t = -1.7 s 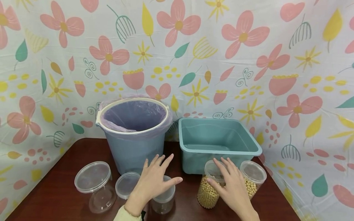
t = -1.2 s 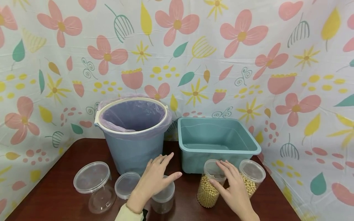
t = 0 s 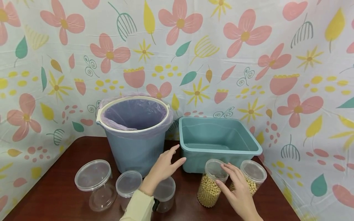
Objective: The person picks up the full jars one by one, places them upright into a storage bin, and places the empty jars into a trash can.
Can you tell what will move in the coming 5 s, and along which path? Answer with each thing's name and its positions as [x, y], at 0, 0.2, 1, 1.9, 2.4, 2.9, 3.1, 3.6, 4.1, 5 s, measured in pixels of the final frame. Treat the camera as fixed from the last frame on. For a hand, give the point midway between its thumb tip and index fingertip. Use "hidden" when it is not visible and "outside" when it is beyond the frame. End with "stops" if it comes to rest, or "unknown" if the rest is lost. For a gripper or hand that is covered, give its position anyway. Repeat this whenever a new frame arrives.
left hand: [188, 151] [189, 150] [189, 143] [191, 140] stops
right hand: [224, 173] [224, 174] [224, 181] [224, 181] [225, 181] [240, 178] [245, 177] [255, 171] stops

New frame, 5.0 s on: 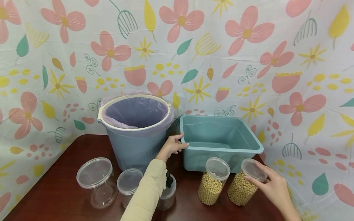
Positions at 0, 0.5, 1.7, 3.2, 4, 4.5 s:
clear lidded jar of soybeans: [247, 182] [249, 179] [253, 156] [248, 125] [234, 135] [232, 142]
right hand: [256, 169] [262, 164] [271, 141] [269, 114] [248, 127] [243, 135]

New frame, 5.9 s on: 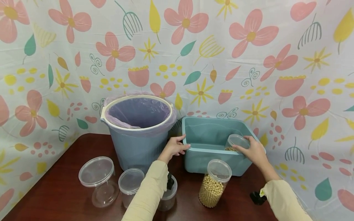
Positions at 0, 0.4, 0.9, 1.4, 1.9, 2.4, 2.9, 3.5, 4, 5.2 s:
clear lidded jar of soybeans: [214, 184] [214, 184] [214, 184] [214, 184] [214, 184] [214, 184] [214, 183] [214, 184] [215, 184] [229, 159]
right hand: [245, 141] [243, 142] [241, 148] [235, 156] [229, 163] [224, 168] [223, 172] [223, 172] [224, 170] [242, 138]

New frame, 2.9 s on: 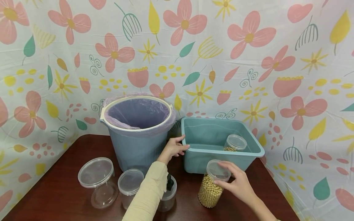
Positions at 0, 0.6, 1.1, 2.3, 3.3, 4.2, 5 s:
clear lidded jar of soybeans: [213, 184] [213, 184] [214, 184] [228, 159] [230, 128] [214, 131] [210, 142]
right hand: [222, 172] [223, 172] [223, 170] [240, 138] [247, 105] [227, 117] [216, 134]

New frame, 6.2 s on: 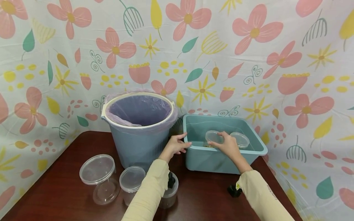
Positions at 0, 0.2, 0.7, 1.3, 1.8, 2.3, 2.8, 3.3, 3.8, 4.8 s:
left hand: [195, 137] [195, 138] [195, 137] [195, 143] [192, 152] [184, 162] [174, 171] [165, 183] [152, 189] [118, 183]
right hand: [219, 138] [218, 139] [219, 138] [219, 135] [211, 127] [203, 121] [191, 117] [178, 114] [171, 115] [172, 115]

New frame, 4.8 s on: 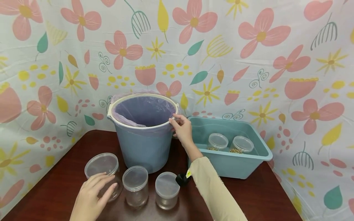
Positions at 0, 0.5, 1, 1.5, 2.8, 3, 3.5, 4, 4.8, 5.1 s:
large empty clear lidded jar: [105, 176] [105, 176] [105, 176] [106, 177] [98, 167] [94, 164] [81, 153] [72, 133] [94, 103] [116, 101]
left hand: [122, 181] [108, 180] [109, 176] [111, 173] [100, 162] [95, 160] [79, 147] [68, 127] [91, 100] [110, 99]

